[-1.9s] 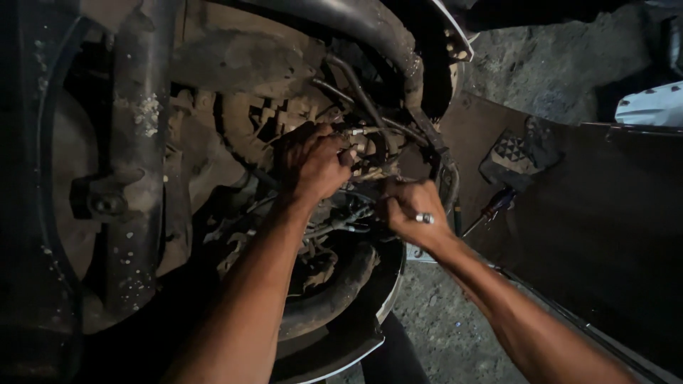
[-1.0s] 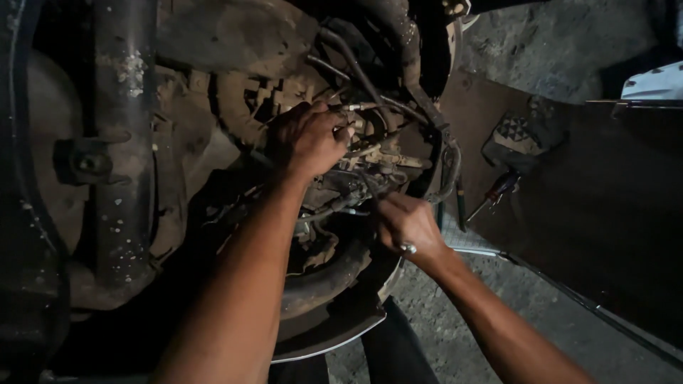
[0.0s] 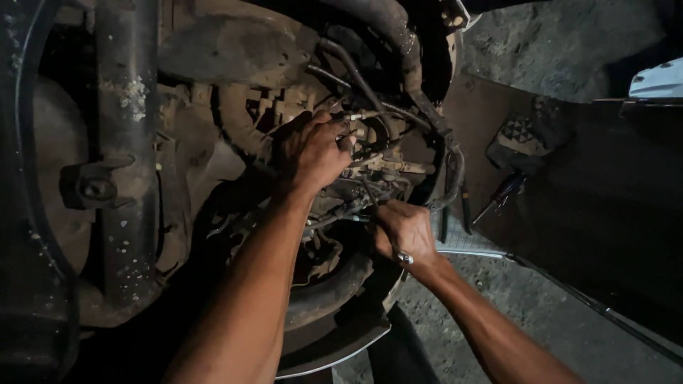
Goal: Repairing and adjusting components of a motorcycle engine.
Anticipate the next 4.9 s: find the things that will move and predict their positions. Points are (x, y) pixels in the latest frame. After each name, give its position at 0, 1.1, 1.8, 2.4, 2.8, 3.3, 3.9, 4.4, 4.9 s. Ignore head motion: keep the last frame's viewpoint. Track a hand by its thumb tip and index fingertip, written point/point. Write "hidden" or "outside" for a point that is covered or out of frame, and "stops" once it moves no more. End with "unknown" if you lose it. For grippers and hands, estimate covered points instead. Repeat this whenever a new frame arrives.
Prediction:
metal T-handle socket wrench: (382, 222) (384, 219) (385, 216) (385, 215) (385, 215) (384, 212) (383, 205) (407, 218) (403, 140)
right hand: (379, 225)/(380, 221) (384, 220)/(388, 219) (383, 218)/(383, 213) (383, 214)/(381, 212) (383, 213)/(381, 209) (386, 212)/(378, 206) (381, 206)/(374, 201) (414, 220)/(405, 226) (402, 138)/(393, 135)

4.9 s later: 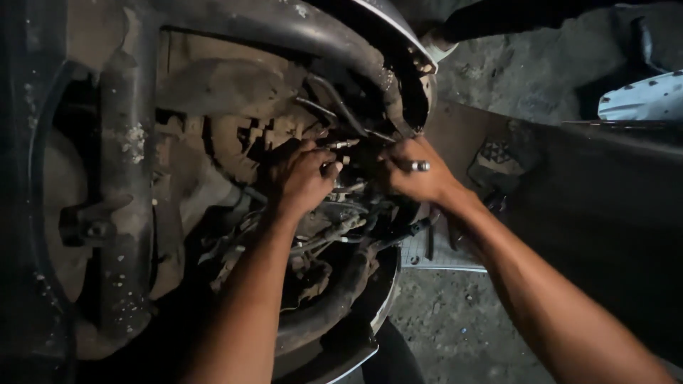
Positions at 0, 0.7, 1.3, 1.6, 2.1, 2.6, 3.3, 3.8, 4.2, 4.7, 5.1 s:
metal T-handle socket wrench: (393, 165) (389, 152) (387, 141) (387, 134) (389, 138) (520, 239) (460, 197) stops
dusty black rubber hose: (326, 236) (326, 236) (326, 236) (326, 236) (326, 236) (323, 224) (304, 243) (301, 234) (319, 258) (306, 254) (314, 248)
left hand: (338, 166)/(332, 158) (334, 167)/(331, 157) (333, 166)/(331, 153) (333, 164)/(331, 154) (332, 173)/(335, 151) (343, 255)/(335, 249) (317, 244)/(310, 247) (309, 238)/(297, 227) (339, 261)/(328, 257) (318, 238)/(307, 235) (302, 238)/(293, 223)
right hand: (392, 166)/(383, 163) (390, 151)/(380, 160) (379, 137)/(370, 143) (375, 136)/(371, 149) (396, 143)/(385, 150) (521, 248)/(522, 241) (456, 257)/(450, 248) (359, 259)/(361, 222) (355, 232)/(360, 234) (353, 253)/(372, 248) (377, 245)/(381, 231)

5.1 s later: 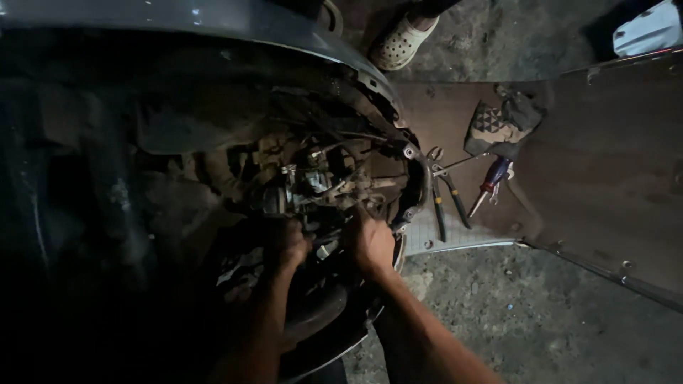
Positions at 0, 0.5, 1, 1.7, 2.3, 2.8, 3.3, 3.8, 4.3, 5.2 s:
dusty black rubber hose: (318, 243) (319, 241) (321, 240) (321, 240) (306, 235) (305, 246) (300, 250) (310, 236) (318, 218) (329, 220)
left hand: (310, 237)/(298, 224) (313, 229)/(301, 228) (292, 161)/(289, 159) (314, 130)/(308, 136) (297, 134)/(300, 135) (290, 183)/(296, 164) (282, 181)/(293, 179) (292, 158)/(290, 168) (310, 168)/(310, 168) (365, 149)/(365, 157)
right hand: (351, 225)/(355, 212) (334, 245)/(332, 225) (344, 272)/(344, 254) (354, 261)/(364, 243) (292, 235)/(293, 206) (308, 221)/(315, 194) (317, 233)/(316, 213) (334, 237)/(344, 220) (339, 212)/(342, 195) (352, 209)/(352, 206)

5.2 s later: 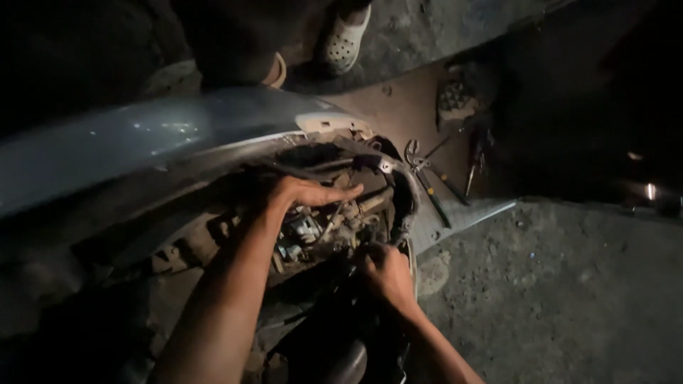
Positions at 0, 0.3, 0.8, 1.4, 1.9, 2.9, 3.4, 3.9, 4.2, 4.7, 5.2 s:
dusty black rubber hose: (347, 272) (349, 273) (335, 270) (328, 278) (349, 278) (352, 277) (347, 280) (355, 273) (348, 266) (347, 267) (345, 274)
left hand: (355, 196)/(354, 193) (351, 186)/(343, 184) (341, 183)/(338, 177) (311, 256)/(292, 253) (337, 276)/(321, 261) (339, 268)/(331, 265) (335, 275)/(329, 271) (346, 264)/(325, 249) (338, 253)/(329, 240) (325, 250)/(317, 251) (337, 261)/(329, 258)
right hand: (367, 258)/(364, 252) (368, 246)/(362, 239) (344, 233)/(342, 226) (346, 243)/(340, 242) (364, 263)/(357, 263) (374, 260)/(363, 261) (360, 267)/(358, 272) (366, 252)/(357, 246) (355, 234)/(348, 239) (365, 249)/(359, 256) (362, 265)/(351, 272)

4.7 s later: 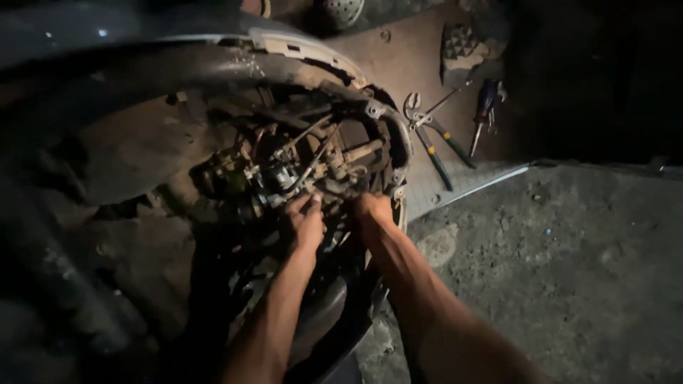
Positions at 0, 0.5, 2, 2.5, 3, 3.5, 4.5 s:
dusty black rubber hose: (337, 215) (333, 221) (331, 225) (327, 223) (326, 227) (327, 230) (332, 232)
left hand: (315, 195)/(308, 197) (326, 207)/(319, 204) (326, 210)/(317, 211) (322, 216)/(321, 217) (313, 231)/(317, 225) (318, 234)/(319, 228) (312, 229)/(314, 224)
right hand: (356, 198)/(350, 205) (348, 211)/(337, 217) (342, 219)/(337, 218) (333, 218)/(331, 221) (341, 219)/(338, 221) (338, 213)/(339, 217) (366, 213)/(354, 214)

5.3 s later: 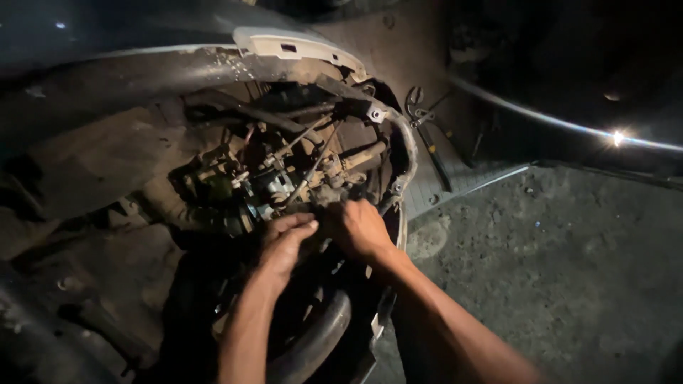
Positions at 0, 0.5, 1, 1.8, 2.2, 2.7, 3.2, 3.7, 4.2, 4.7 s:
dusty black rubber hose: (320, 228) (318, 220) (309, 224) (322, 226) (320, 226) (333, 228) (334, 229) (324, 238) (338, 234) (345, 224)
left hand: (312, 224)/(310, 216) (313, 208)/(316, 217) (312, 206)/(318, 210) (319, 210)/(319, 207) (315, 208)/(320, 207) (314, 210)/(315, 213) (309, 212)/(312, 214) (301, 215)/(302, 222) (327, 258)/(320, 240) (328, 241)/(328, 243)
right hand: (326, 225)/(331, 220) (328, 207)/(326, 221) (312, 223)/(320, 227) (339, 217)/(330, 220) (323, 223)/(325, 226) (376, 217)/(366, 216) (361, 223)/(361, 222) (364, 220)/(358, 210) (375, 214)/(366, 213) (367, 213)/(370, 212)

